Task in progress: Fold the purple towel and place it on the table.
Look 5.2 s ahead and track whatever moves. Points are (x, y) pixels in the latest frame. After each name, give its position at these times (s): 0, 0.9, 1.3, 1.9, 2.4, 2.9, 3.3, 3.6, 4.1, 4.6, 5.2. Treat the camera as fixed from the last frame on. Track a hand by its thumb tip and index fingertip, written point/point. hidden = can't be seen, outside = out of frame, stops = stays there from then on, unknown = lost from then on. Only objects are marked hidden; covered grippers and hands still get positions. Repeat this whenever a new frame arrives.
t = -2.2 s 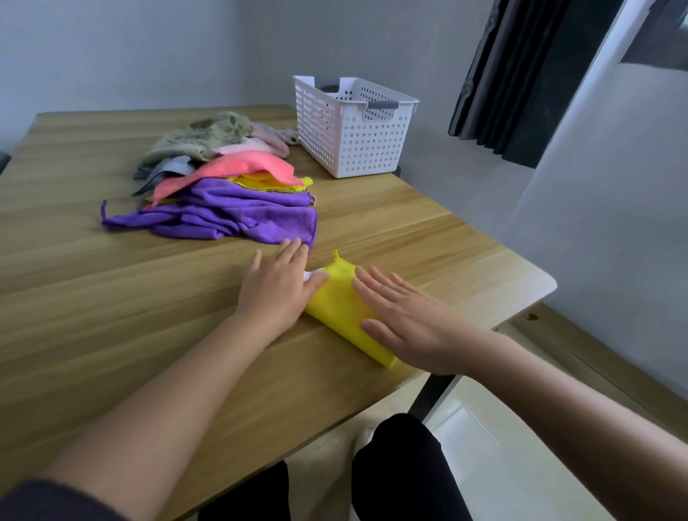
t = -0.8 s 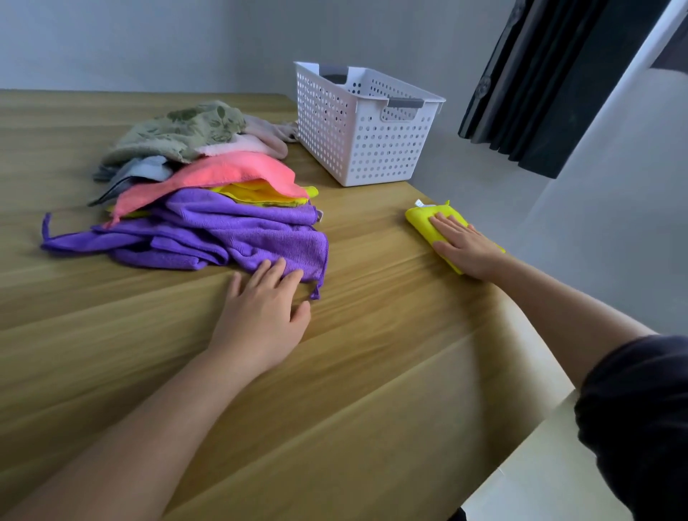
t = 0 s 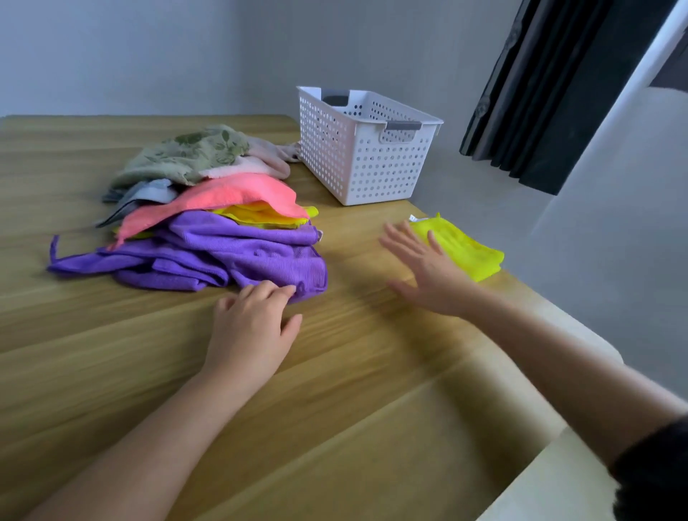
purple towel with loop: (256, 252) (308, 263) (295, 270) (285, 275) (281, 273) (272, 278) (338, 230) (391, 215) (388, 200) (342, 242) (358, 217)
left hand: (293, 327)/(287, 303) (267, 299)/(256, 277) (311, 292)/(309, 273) (279, 299)/(293, 285) (240, 271)/(229, 282) (203, 276)/(222, 240) (230, 140)/(221, 146) outside outside outside (331, 87)/(323, 69)
right hand: (387, 280)/(380, 233) (372, 241)/(359, 241) (322, 274)/(317, 282) (308, 304)/(305, 284) (316, 310)/(311, 291) (340, 275)/(345, 267) (415, 195)/(431, 206) (528, 47)/(566, 58) (616, 48)/(623, 11) outside outside

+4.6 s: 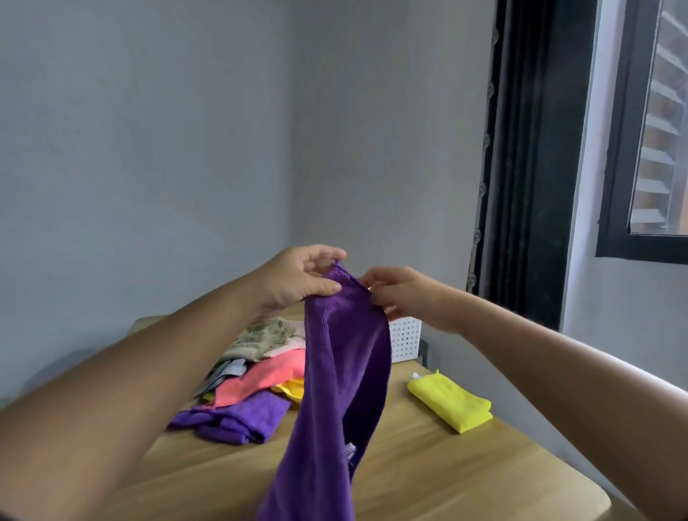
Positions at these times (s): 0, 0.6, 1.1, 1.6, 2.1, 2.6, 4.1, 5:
purple towel with loop: (335, 392) (345, 379) (355, 380) (338, 286) (338, 354) outside (340, 520) (340, 503)
left hand: (338, 289)/(348, 257) (325, 327)/(323, 320) (267, 289)/(265, 293) (256, 198)/(254, 216) (252, 299)/(252, 313) (243, 477)/(246, 502) (265, 470)/(265, 453) (258, 441)/(251, 447)
right hand: (366, 298)/(354, 297) (402, 266)/(397, 270) (418, 251)/(418, 262) (420, 190)/(414, 199) (435, 298)/(430, 309) (450, 450)/(445, 460) (398, 438)/(405, 438) (406, 438)/(408, 437)

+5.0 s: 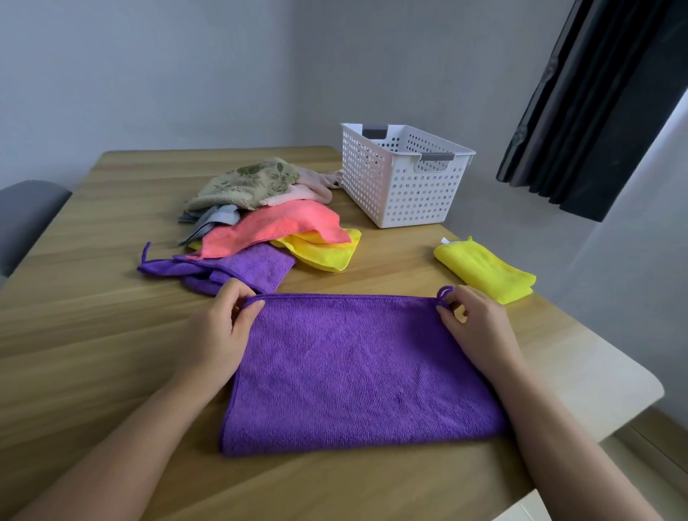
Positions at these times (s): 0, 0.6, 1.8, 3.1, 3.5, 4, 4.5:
purple towel with loop: (360, 371) (364, 357) (370, 365) (411, 442) (446, 480) (429, 458) (403, 396)
left hand: (261, 301)/(252, 308) (266, 292)/(267, 276) (273, 304)/(257, 278) (343, 453)/(320, 394) outside/(347, 471) (350, 417)/(348, 422) (342, 336)/(334, 345)
right hand: (440, 310)/(443, 309) (490, 297)/(485, 279) (461, 308)/(456, 290) outside/(389, 455) outside (513, 420)/(488, 430) (466, 362)/(473, 360)

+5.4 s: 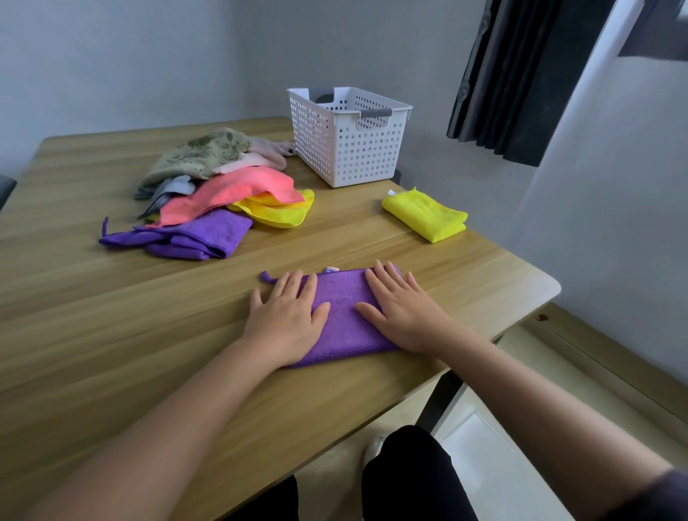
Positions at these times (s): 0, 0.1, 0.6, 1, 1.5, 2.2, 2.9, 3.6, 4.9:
purple towel with loop: (342, 317) (340, 316) (343, 340) (353, 359) (365, 380) (362, 346) (357, 335) (355, 335) (428, 210)
left hand: (325, 300)/(314, 270) (319, 299)/(310, 275) (321, 344)/(330, 308) (334, 413)/(333, 324) (334, 459)/(336, 389) (311, 324)/(311, 343) (312, 295)/(302, 280) (326, 317)/(327, 310) (421, 185)/(419, 179)
right hand: (355, 302)/(366, 266) (357, 301)/(360, 264) (369, 352)/(351, 310) (384, 420)/(358, 356) (402, 402)/(375, 371) (408, 328)/(399, 334) (413, 310)/(406, 284) (364, 334)/(351, 291) (455, 204)/(451, 192)

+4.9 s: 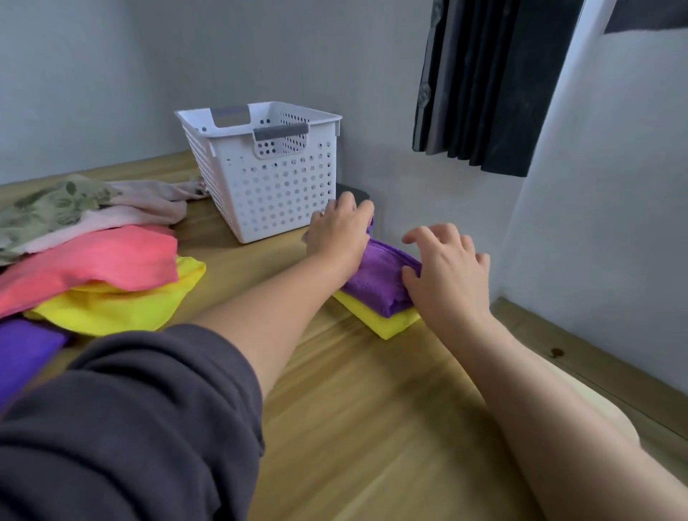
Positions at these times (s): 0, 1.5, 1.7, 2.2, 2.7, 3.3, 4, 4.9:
purple towel with loop: (24, 352) (24, 352) (11, 363) (92, 394) (97, 400) (87, 415) (76, 384) (56, 495)
left hand: (364, 230)/(360, 221) outside outside outside outside outside outside outside
right hand: (416, 261)/(408, 240) (27, 430)/(43, 363) (31, 431)/(40, 365) (99, 395)/(60, 386) (77, 374)/(93, 315) (107, 405)/(59, 395) (104, 336)/(138, 320) outside

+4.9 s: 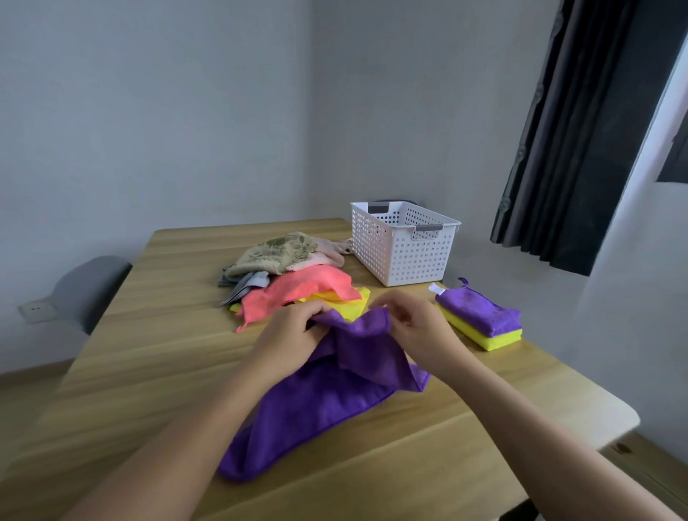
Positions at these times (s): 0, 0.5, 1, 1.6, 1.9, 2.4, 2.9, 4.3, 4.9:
purple towel with loop: (328, 381) (371, 357) (363, 363) (365, 390) (353, 408) (350, 410) (357, 418) (400, 246) (380, 174)
left hand: (329, 321)/(337, 325) (274, 281)/(278, 288) (281, 234)/(286, 238) (333, 286)/(341, 296) (345, 319)/(341, 323) (341, 294)/(328, 295) (356, 299)/(349, 299) (271, 95)/(278, 101) (291, 65)/(296, 66)
right hand: (381, 315)/(371, 312) (479, 245)/(475, 262) (484, 262)/(489, 229) (406, 296)/(396, 283) (446, 236)/(425, 253) (344, 355)/(370, 279) (329, 346)/(374, 324) (544, 107)/(531, 117) (513, 68)/(500, 72)

